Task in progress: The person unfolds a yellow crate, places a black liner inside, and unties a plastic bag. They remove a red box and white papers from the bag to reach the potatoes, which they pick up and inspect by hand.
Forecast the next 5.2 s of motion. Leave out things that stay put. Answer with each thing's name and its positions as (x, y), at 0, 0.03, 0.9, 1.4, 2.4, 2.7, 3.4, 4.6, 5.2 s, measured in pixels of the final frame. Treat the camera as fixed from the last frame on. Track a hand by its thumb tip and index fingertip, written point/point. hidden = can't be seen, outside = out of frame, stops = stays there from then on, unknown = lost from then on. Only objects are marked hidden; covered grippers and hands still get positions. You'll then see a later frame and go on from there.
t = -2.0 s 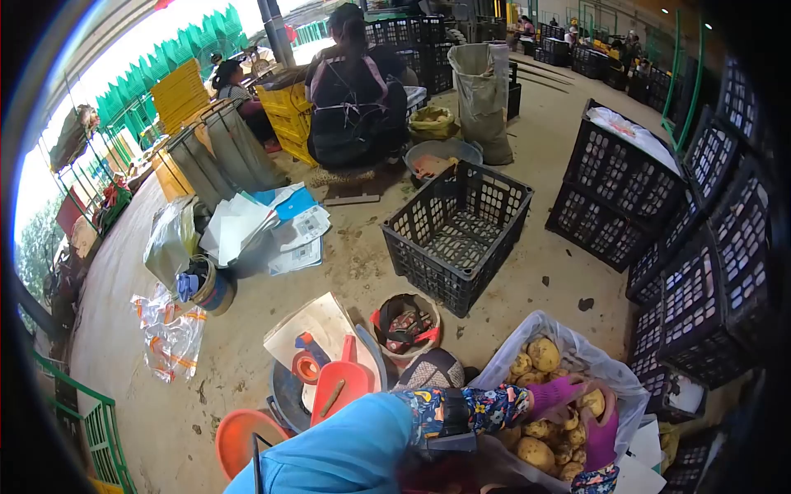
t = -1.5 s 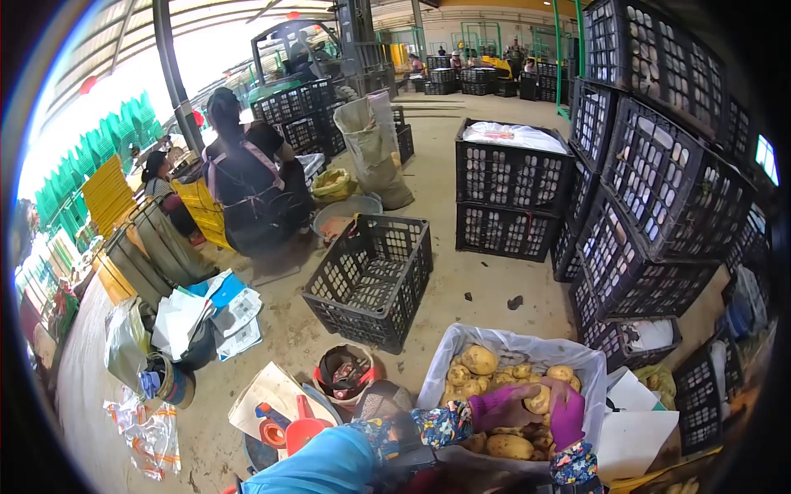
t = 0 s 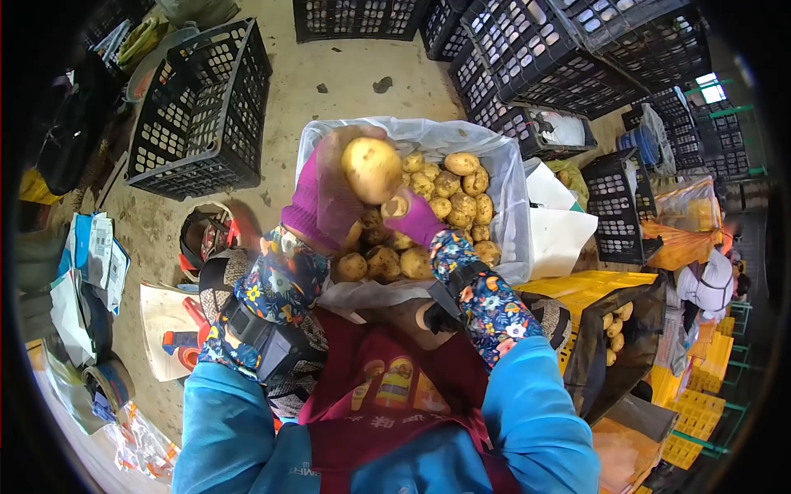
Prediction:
smooth oval yellow potato: (372, 169) (373, 175) (472, 200) (496, 209) (464, 242) (479, 240) (463, 264) hidden hidden
round yellow potato: hidden hidden hidden (419, 179) (458, 197) (456, 189) (453, 203) hidden hidden
left hand: (379, 154)/(377, 129) (380, 152)/(379, 134) (467, 225)/(462, 168) (428, 189)/(423, 148) (451, 201)/(457, 158) (448, 181)/(451, 161) (435, 169)/(442, 166) (354, 138)/(369, 130) (360, 145)/(359, 123)
right hand: (386, 218)/(391, 190) (391, 211)/(395, 184) (488, 201)/(483, 165) (518, 183)/(493, 171) (479, 202)/(457, 179) (497, 190)/(450, 194) (454, 237)/(450, 186) (619, 316)/(645, 288) (376, 196)/(385, 165)

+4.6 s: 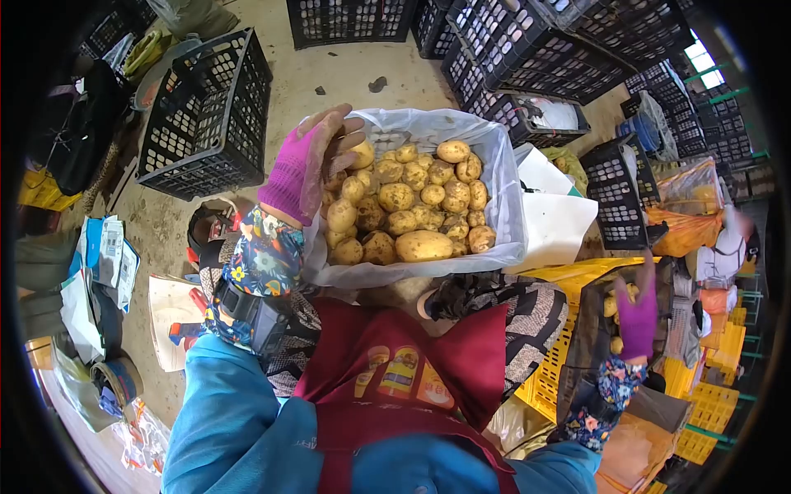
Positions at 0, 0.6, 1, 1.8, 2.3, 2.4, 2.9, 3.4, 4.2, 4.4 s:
round speckled potato: hidden (369, 164) (391, 152) (383, 162) (392, 153) (402, 162) (517, 168) hidden hidden hidden
small yellow potato: hidden hidden hidden (439, 175) (459, 204) (433, 224) (506, 219) (599, 253) (402, 161) (380, 147)
left hand: (332, 115)/(349, 111) (339, 122)/(340, 107) (400, 166)/(401, 130) (364, 109)/(395, 135) (380, 123)/(400, 124) (384, 122)/(407, 122) (401, 139)/(407, 129) (421, 158)/(433, 156) (380, 156)/(371, 127) (377, 147)/(377, 125)
right hand: (616, 285)/(640, 254) (366, 179)/(374, 150) (454, 166)/(455, 140) (444, 168)/(435, 171) (447, 184)/(437, 180) (426, 179)/(414, 179) (530, 182)/(508, 177) (605, 244)/(604, 222) (404, 151)/(403, 163) (400, 124)/(393, 137)

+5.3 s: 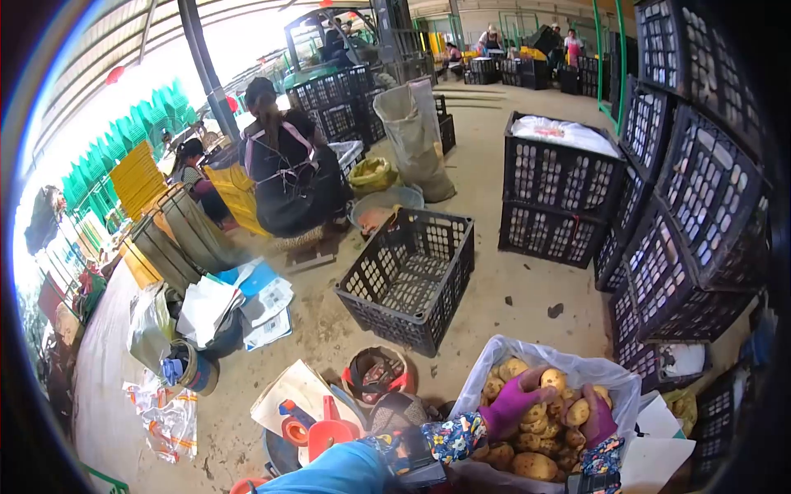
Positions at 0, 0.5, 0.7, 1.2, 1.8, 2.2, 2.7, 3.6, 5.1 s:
small yellow potato: (577, 411) (578, 452) (572, 458) hidden hidden hidden hidden hidden hidden
dirt-spotted yellow potato: (552, 382) (591, 422) (589, 425) hidden hidden hidden hidden hidden hidden
oval yellow potato: hidden hidden hidden hidden hidden hidden (542, 427) (581, 433) hidden
long yellow potato: (534, 466) (534, 466) (534, 466) (534, 466) (534, 466) (534, 466) (534, 466) (534, 466) (551, 425)
left hand: (554, 391)/(554, 369) (565, 404)/(563, 383) (587, 426)/(584, 394) (577, 419)/(579, 404) (554, 382)/(546, 370) (531, 373)/(536, 358) (518, 347)/(524, 343) (582, 420)/(584, 410) (575, 424)/(588, 417)
right hand: (582, 390)/(573, 395) (575, 436)/(567, 421) (608, 432)/(585, 419) unknown

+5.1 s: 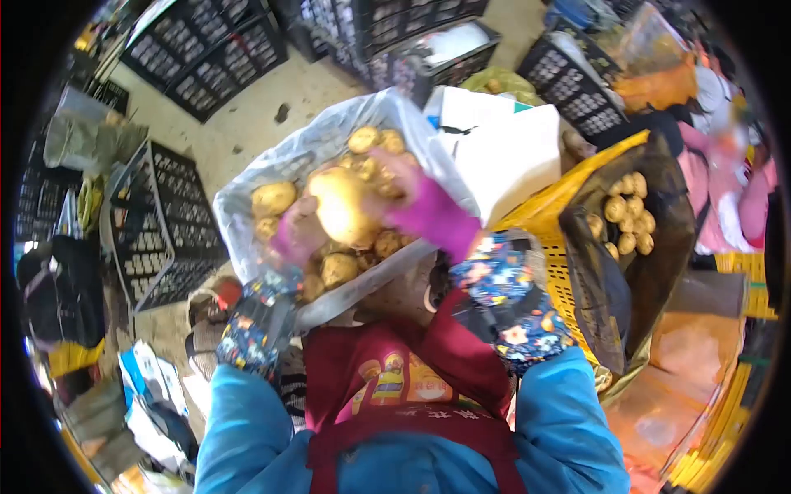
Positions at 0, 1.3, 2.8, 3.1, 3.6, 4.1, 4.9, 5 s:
large oblong potato: (273, 198) (273, 198) (303, 193) (317, 198) (319, 190) stops
left hand: (318, 199)/(341, 175) (265, 214)/(263, 204) (276, 209)/(267, 178) (277, 193)/(291, 185) (291, 212)/(291, 182) (279, 188)/(306, 187) (253, 182)/(297, 191) (257, 181)/(305, 189)
right hand: (364, 209)/(371, 157) (662, 351)/(667, 344) (294, 240)/(293, 171) (292, 236)/(305, 167) (309, 180)/(312, 165) (301, 194)/(322, 161) (296, 185)/(313, 173) (309, 175)/(325, 168)

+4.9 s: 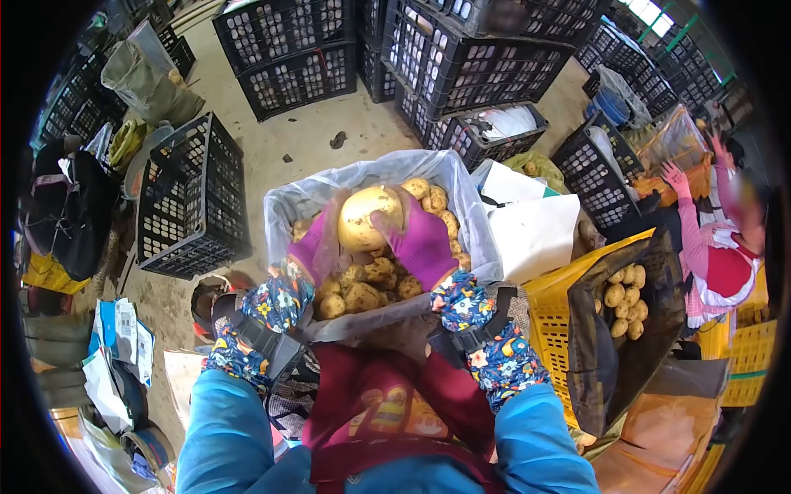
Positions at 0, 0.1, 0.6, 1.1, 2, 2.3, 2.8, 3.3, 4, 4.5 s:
large oblong potato: (370, 219) (373, 219) (364, 215) (625, 257) hidden hidden hidden hidden hidden hidden
plump yellow potato: hidden hidden hidden hidden hidden (409, 195) (395, 243) (387, 216) (396, 214) (400, 204)
left hand: (344, 190)/(371, 213) (348, 191)/(378, 214) (350, 195)/(373, 206) (379, 223)/(395, 208) (395, 236)/(385, 216) (404, 187)/(414, 194) (382, 212)/(400, 217) (373, 213)/(367, 190) (378, 202)/(394, 199) (370, 197)/(380, 205)
right hand: (384, 206)/(393, 202) (392, 202)/(400, 201) (409, 188)/(413, 189) (614, 263)/(606, 252) (451, 239)/(455, 217) (443, 225)/(458, 193) (398, 225)/(404, 197) (387, 230)/(395, 194) (414, 199)/(408, 184) (396, 212)/(401, 182)

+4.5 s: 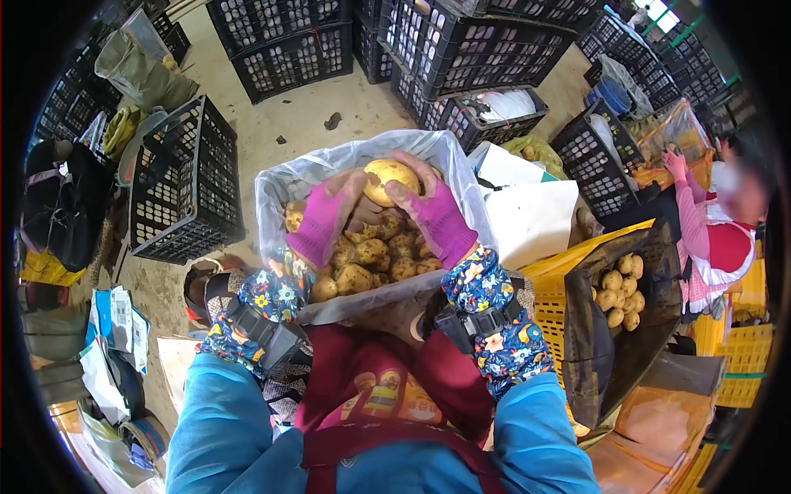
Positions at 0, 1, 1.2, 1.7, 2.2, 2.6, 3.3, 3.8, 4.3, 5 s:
tapered yellow potato: hidden hidden hidden (379, 185) (371, 189) (368, 172) (632, 258) hidden hidden hidden
mud-patched yellow potato: hidden hidden hidden hidden hidden hidden hidden (384, 217) (359, 196) (340, 189)
left hand: (360, 174)/(371, 183) (360, 239)/(379, 221) (359, 238)/(381, 218) (371, 196)/(367, 160) (327, 159)/(335, 152) (332, 164)/(356, 149) (380, 242)/(376, 231) (385, 204)/(387, 208) (350, 197)/(360, 178) (314, 175)/(351, 181)
right hand: (386, 189)/(392, 159) (624, 225)/(595, 181) (561, 173)/(525, 148) (365, 221)/(383, 160) (357, 219)/(377, 162) (389, 181)/(397, 150) (642, 268)/(636, 239) (464, 198)/(469, 175) (387, 183)/(382, 171) (358, 191)/(373, 163)

